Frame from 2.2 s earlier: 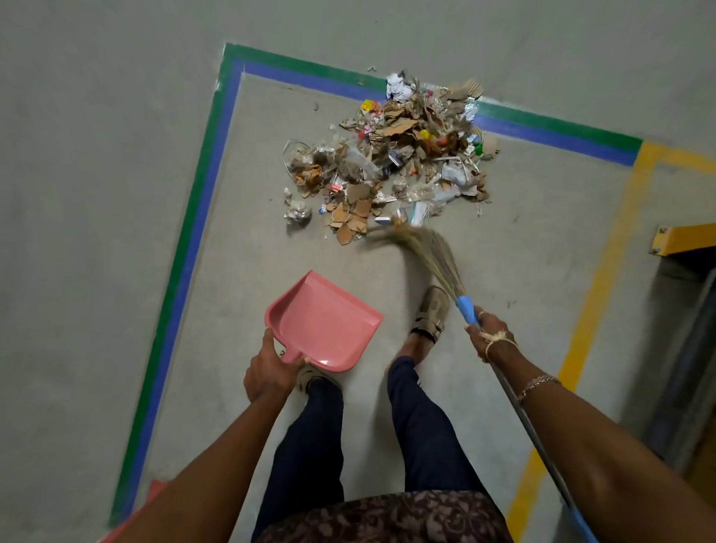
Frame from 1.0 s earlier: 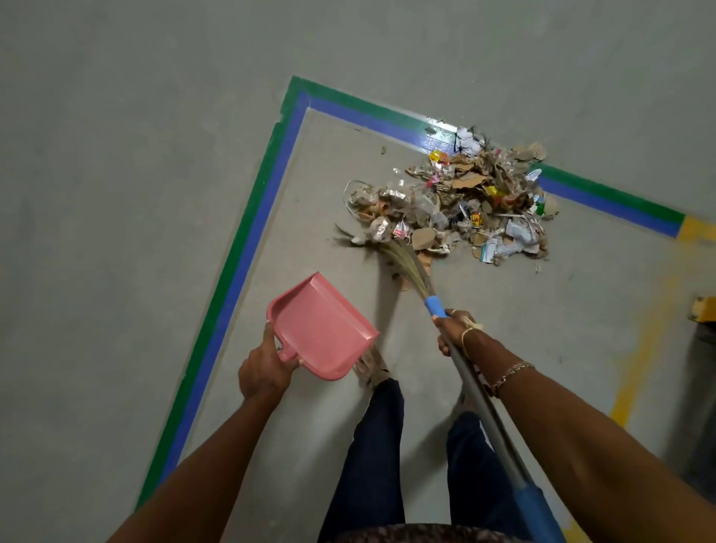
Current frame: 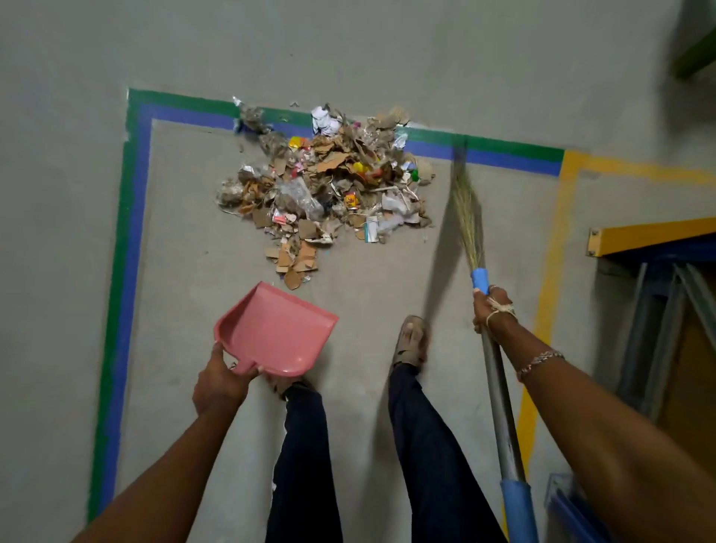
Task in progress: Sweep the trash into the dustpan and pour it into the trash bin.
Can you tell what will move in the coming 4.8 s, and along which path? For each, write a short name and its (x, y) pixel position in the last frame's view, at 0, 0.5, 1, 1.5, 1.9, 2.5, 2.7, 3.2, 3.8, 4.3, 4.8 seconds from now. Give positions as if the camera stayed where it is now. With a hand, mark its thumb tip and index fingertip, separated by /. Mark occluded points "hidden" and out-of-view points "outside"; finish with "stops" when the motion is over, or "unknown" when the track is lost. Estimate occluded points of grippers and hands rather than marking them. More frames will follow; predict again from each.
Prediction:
pink plastic dustpan: (275, 331) (323, 328) (276, 315) (274, 292) (276, 286) (276, 286) (272, 295) (280, 281) (275, 286) (274, 293) (271, 301)
grass broom with blue and metal handle: (479, 275) (458, 306) (435, 233) (391, 267) (390, 278) (375, 273) (373, 294) (385, 252) (388, 266) (378, 268) (380, 294)
pile of cardboard, paper and plastic scraps: (330, 185) (343, 169) (314, 180) (319, 187) (317, 190) (316, 191) (309, 198) (325, 188) (319, 197) (321, 197) (316, 207)
left hand: (266, 365)/(222, 346) (312, 358)/(268, 335) (267, 340)/(238, 329) (265, 313)/(234, 299) (270, 307)/(239, 296) (271, 308)/(241, 298) (270, 309)/(242, 299) (275, 309)/(249, 300) (273, 310)/(246, 303) (272, 314)/(248, 310) (272, 317)/(255, 316)
right hand: (477, 292)/(479, 301) (473, 330)/(476, 314) (449, 262)/(458, 248) (416, 289)/(409, 268) (415, 300)/(406, 278) (403, 292)/(394, 270) (406, 307)/(392, 290) (412, 273)/(404, 252) (410, 288)/(402, 266) (409, 283)/(395, 263) (411, 310)/(393, 289)

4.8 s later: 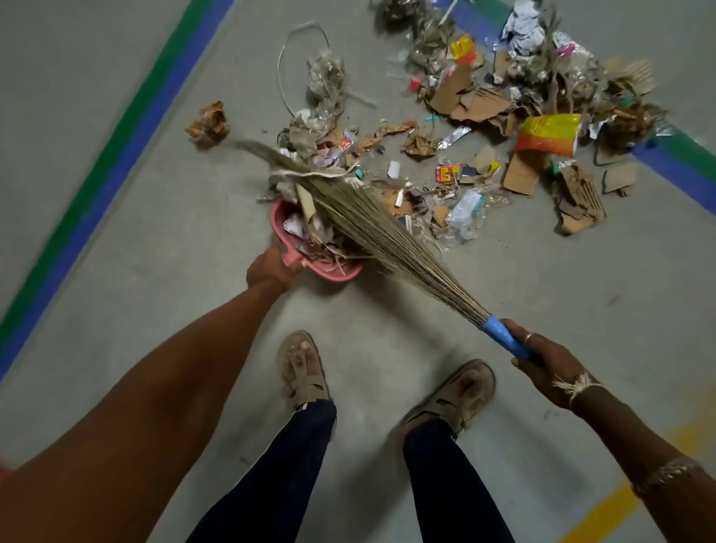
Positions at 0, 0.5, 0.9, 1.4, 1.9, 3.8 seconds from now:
pink plastic dustpan: (315, 238) (318, 242) (294, 252) (61, 333) outside outside
grass broom with blue and metal handle: (477, 316) (469, 302) (473, 338) (470, 449) hidden outside
pile of cardboard, paper and plastic scraps: (475, 129) (468, 130) (454, 122) stops
left hand: (307, 261)/(284, 247) (307, 262)/(284, 251) (281, 271)/(246, 244) (40, 404)/outside outside outside
right hand: (515, 365)/(505, 321) (514, 347)/(499, 307) (518, 397)/(506, 347) (564, 526)/(542, 455) unknown

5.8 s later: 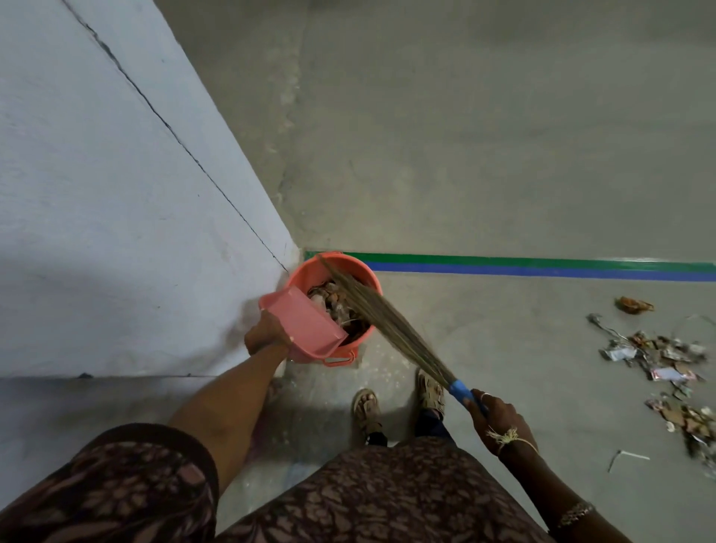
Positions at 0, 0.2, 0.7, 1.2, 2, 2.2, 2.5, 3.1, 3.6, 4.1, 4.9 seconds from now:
pink plastic dustpan: (302, 324) (302, 328) (307, 334) (372, 306) (649, 355) (655, 334) (672, 326) (694, 419) outside (672, 321) (677, 293)
grass broom with blue and metal handle: (450, 381) (458, 392) (438, 386) (517, 418) outside outside outside outside outside outside outside
pile of cardboard, paper and plastic scraps: (669, 375) (669, 375) (669, 375) (669, 375) (669, 375) (669, 375) (669, 375) outside outside outside outside
left hand: (280, 323)/(271, 321) (289, 339)/(271, 329) (291, 346)/(268, 329) (356, 325)/(328, 291) (624, 357)/(607, 311) (634, 331)/(620, 292) (655, 320)/(642, 284) (679, 418)/(662, 383) (713, 391)/(692, 359) (652, 325)/(649, 292) (661, 285)/(660, 258)
right hand: (467, 399)/(470, 393) (476, 411)/(478, 414) (455, 406)/(457, 402) (541, 443)/(535, 436) outside outside outside outside outside outside/(710, 401) outside

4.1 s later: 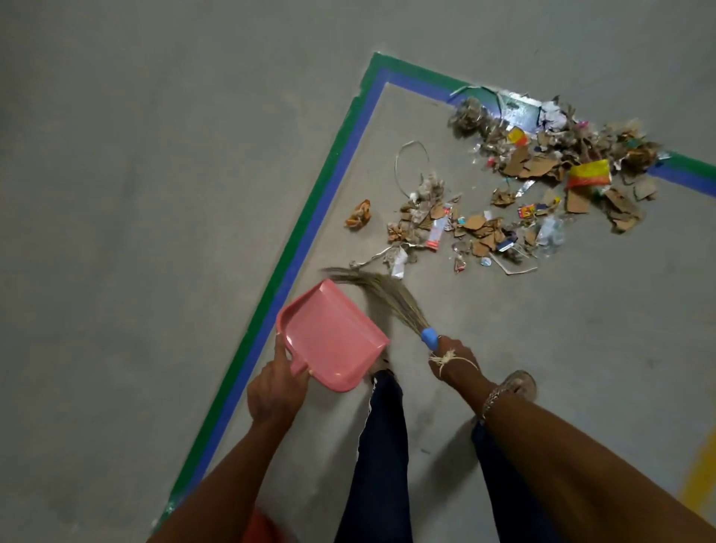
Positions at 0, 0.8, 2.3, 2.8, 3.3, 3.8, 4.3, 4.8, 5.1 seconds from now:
pink plastic dustpan: (331, 336) (308, 297) (426, 308) (447, 334) (431, 352) (470, 322) (482, 308) (564, 305) (561, 300)
grass broom with blue and metal handle: (425, 330) (399, 273) (558, 322) (598, 342) (545, 341) (697, 306) outside outside outside
pile of cardboard, paper and plastic scraps: (520, 185) (496, 161) (578, 164) (613, 160) (613, 160) (595, 156) (605, 157) (660, 151) (656, 152)
yellow and orange wrapper: (588, 174) (588, 174) (588, 174) (588, 174) (588, 174) (588, 174) (588, 174) (566, 144) (562, 145)
left hand: (317, 383)/(283, 351) (286, 319)/(258, 289) (406, 325)/(372, 291) (430, 348)/(392, 323) (418, 381)/(373, 351) (454, 344)/(410, 311) (462, 317)/(429, 280) (551, 326)/(507, 287) (550, 326)/(508, 291)
right hand: (436, 353)/(435, 345) (400, 297)/(404, 300) (562, 341)/(564, 340) (621, 376)/(614, 359) (555, 361)/(554, 358) outside outside outside outside

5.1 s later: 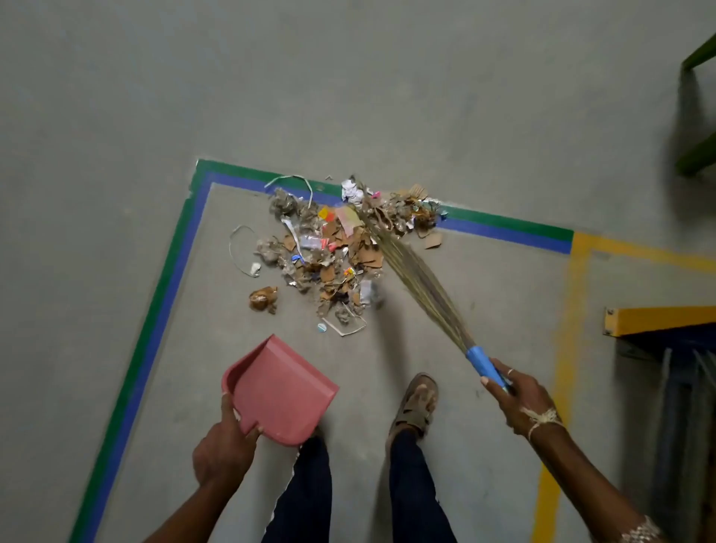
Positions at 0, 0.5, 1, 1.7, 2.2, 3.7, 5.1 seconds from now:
pink plastic dustpan: (279, 391) (303, 353) (316, 341) (317, 336) (308, 331) outside outside
grass broom with blue and metal handle: (470, 347) (430, 301) (412, 367) (403, 367) (412, 371) outside outside
pile of cardboard, paper and plastic scraps: (341, 244) (341, 246) (332, 254) (323, 249) (317, 237) stops
yellow and orange wrapper: (348, 219) (348, 219) (317, 269) (305, 275) (284, 272) outside (91, 487)
left hand: (260, 422)/(220, 396) (293, 373)/(266, 358) (304, 356)/(280, 340) (310, 349)/(286, 336) (301, 355)/(272, 341) outside outside
right hand: (483, 379)/(488, 359) (441, 329)/(445, 309) (431, 396)/(425, 375) (427, 387)/(415, 368) (426, 394)/(422, 374) outside outside

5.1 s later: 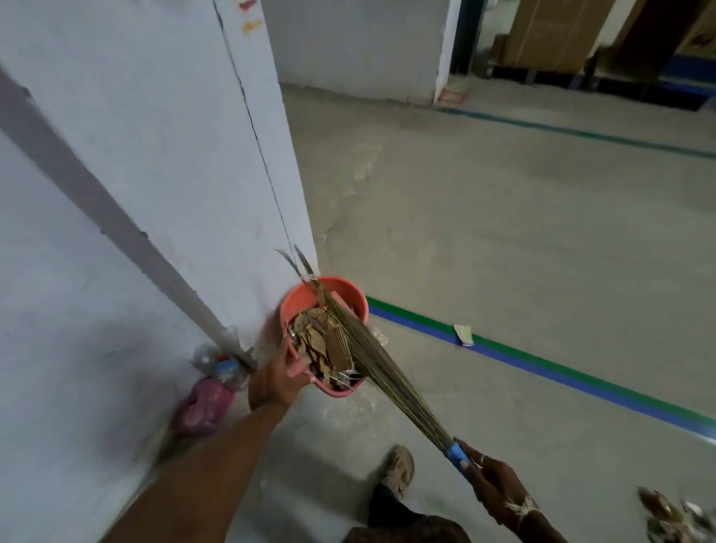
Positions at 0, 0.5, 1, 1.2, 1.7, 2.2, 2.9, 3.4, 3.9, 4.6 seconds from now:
pink plastic dustpan: (328, 347) (304, 294) (296, 276) (295, 272) (292, 282) (294, 281) (344, 261) (411, 269) (429, 279) (367, 292)
grass broom with blue and metal handle: (445, 443) (396, 358) (360, 329) (356, 324) (364, 322) (346, 326) (412, 324) (475, 326) (540, 388) (415, 341)
yellow and orange wrapper: (463, 335) (463, 335) (463, 335) (463, 335) (463, 335) (463, 335) (463, 335) (474, 318) (575, 379) (589, 404)
left hand: (315, 376)/(293, 345) (290, 312)/(272, 283) (278, 273)/(273, 270) (283, 258)/(276, 265) (277, 264)/(274, 275) (278, 282)/(274, 281) (323, 266)/(319, 246) (392, 269)/(390, 248) (410, 276)/(406, 265) (349, 294)/(347, 270)
right hand: (465, 465)/(458, 442) (410, 370)/(408, 354) (366, 341)/(373, 324) (359, 339)/(368, 320) (366, 338)/(378, 316) (348, 339)/(359, 321) (410, 344)/(422, 340) (469, 327)/(472, 336) (527, 384)/(526, 390) (412, 345)/(418, 355)

